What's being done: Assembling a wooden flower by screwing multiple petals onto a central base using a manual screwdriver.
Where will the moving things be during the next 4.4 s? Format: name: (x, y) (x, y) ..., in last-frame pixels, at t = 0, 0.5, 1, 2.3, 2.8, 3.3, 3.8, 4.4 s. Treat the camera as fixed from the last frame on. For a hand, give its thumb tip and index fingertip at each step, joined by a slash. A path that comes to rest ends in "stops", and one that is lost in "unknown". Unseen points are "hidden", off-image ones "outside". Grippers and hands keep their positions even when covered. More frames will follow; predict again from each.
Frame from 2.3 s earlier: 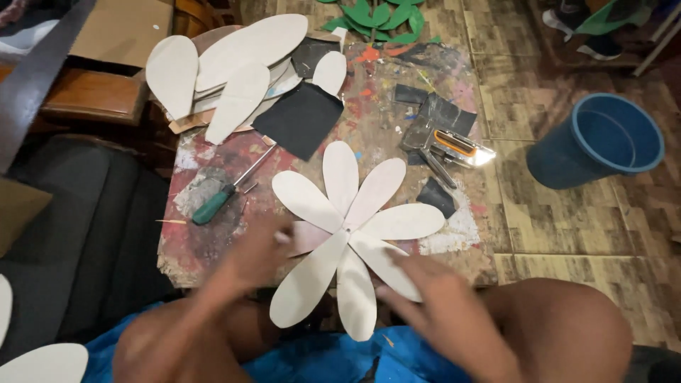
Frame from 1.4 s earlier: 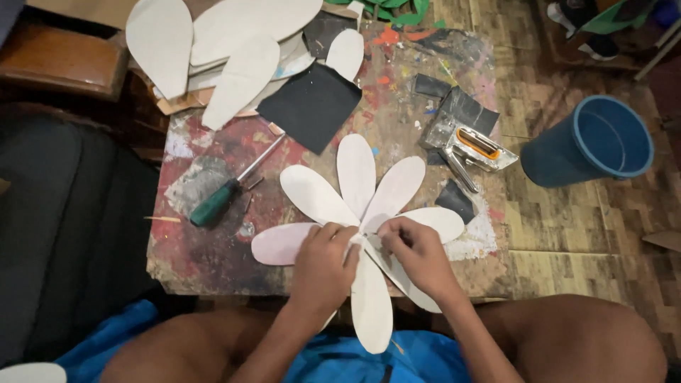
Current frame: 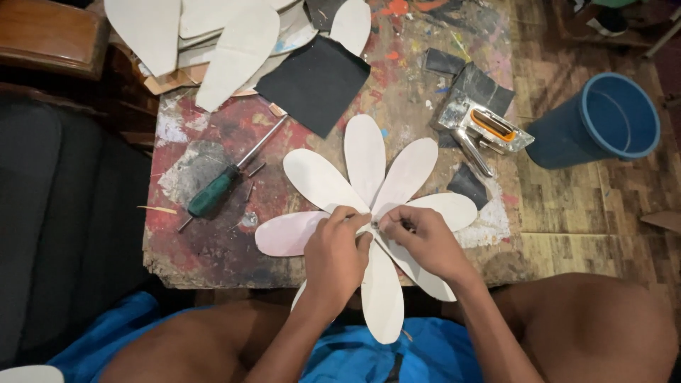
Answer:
green-handled screwdriver: (235, 171) (235, 171) (235, 171) hidden (453, 187) (446, 203) (445, 214) (438, 203)
left hand: (367, 236)/(368, 218) (367, 238)/(369, 219) (367, 239)/(370, 220) (377, 236)/(376, 234) (374, 235)/(372, 234) (377, 234)/(375, 232) (383, 246)/(372, 227) (377, 239)/(374, 224)
right hand: (384, 222)/(381, 230) (380, 225)/(378, 229) (379, 228)/(377, 232) (308, 186)/(288, 152) (478, 172)/(494, 158) (465, 199)/(478, 171) (441, 212)/(490, 202) (439, 211)/(466, 180)

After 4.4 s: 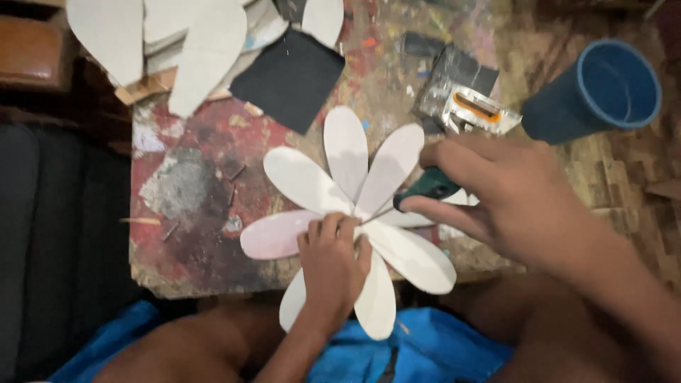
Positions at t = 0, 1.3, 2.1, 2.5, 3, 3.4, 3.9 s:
green-handled screwdriver: (410, 199) (415, 187) (417, 186) (421, 203) (437, 211) (423, 200) (418, 198)
left hand: (363, 236)/(359, 222) (353, 225)/(361, 217) (356, 224)/(362, 218) (354, 225)/(364, 219) (370, 230)/(369, 221) stops
right hand: (409, 208)/(434, 173) (396, 181)/(434, 161) (418, 190)/(414, 145) (427, 200)/(447, 181) (445, 222)/(438, 183) (465, 208)/(454, 173) (407, 173)/(479, 170)

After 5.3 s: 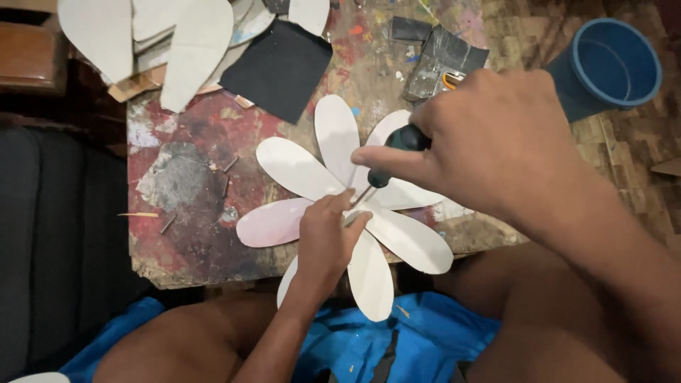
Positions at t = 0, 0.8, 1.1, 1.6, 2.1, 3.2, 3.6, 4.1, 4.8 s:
green-handled screwdriver: (381, 176) (392, 172) (382, 168) (392, 178) (395, 168) (404, 174) (402, 174) (389, 183) (383, 192)
left hand: (365, 213)/(357, 197) (367, 211)/(358, 195) (361, 207)/(360, 202) (371, 205)/(371, 187) (366, 203)/(361, 215) (359, 205)/(369, 200) (358, 206)/(367, 203) (355, 207)/(363, 202) (358, 212)/(358, 201)
right hand: (358, 163)/(465, 161) (384, 147)/(466, 146) (397, 169)/(384, 121) (379, 139)/(457, 160) (408, 160)/(446, 130) (395, 160)/(417, 130) (414, 152)/(457, 143) (421, 171)/(389, 147) (364, 179)/(410, 161)

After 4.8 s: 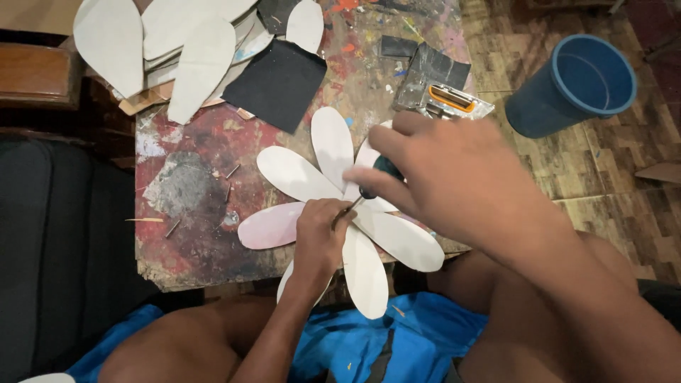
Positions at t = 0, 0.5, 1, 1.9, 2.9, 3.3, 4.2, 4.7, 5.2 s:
green-handled screwdriver: (371, 188) (375, 182) (375, 182) (385, 177) (378, 174) (389, 176) (373, 173) (364, 174) (377, 168)
right hand: (354, 177)/(394, 161) (359, 170)/(435, 160) (396, 190)/(391, 164) (379, 159)/(451, 151) (406, 180)/(383, 137) (380, 152)/(448, 159) (357, 171)/(384, 136) (353, 165)/(387, 146) (389, 166)/(372, 137)

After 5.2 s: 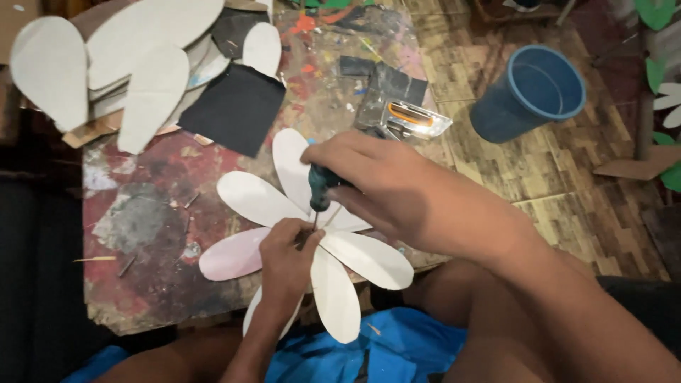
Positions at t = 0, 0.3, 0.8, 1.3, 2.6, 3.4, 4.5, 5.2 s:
green-handled screwdriver: (319, 199) (329, 204) (330, 201) (326, 204) (325, 218) (349, 219) (334, 217) (344, 209)
right hand: (331, 196)/(312, 168) (318, 190)/(378, 162) (340, 204)/(329, 189) (335, 204)/(322, 188) (356, 218)/(376, 223) (349, 220)/(342, 225) (330, 219)/(333, 213) (383, 215)/(375, 174)

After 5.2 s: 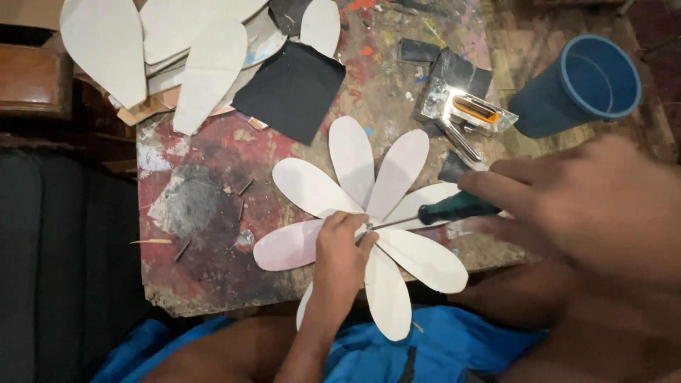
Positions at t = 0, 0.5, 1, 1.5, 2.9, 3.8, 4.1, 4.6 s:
green-handled screwdriver: (431, 214) (424, 223) (440, 217) (441, 221) (439, 211) (426, 225) (422, 214) (431, 235)
right hand: (476, 224)/(470, 180) (491, 232)/(449, 192) (448, 207)/(492, 194) (459, 206)/(508, 200) (464, 213)/(461, 167) (470, 217)/(456, 195) (425, 203)/(507, 209) (474, 226)/(474, 217)

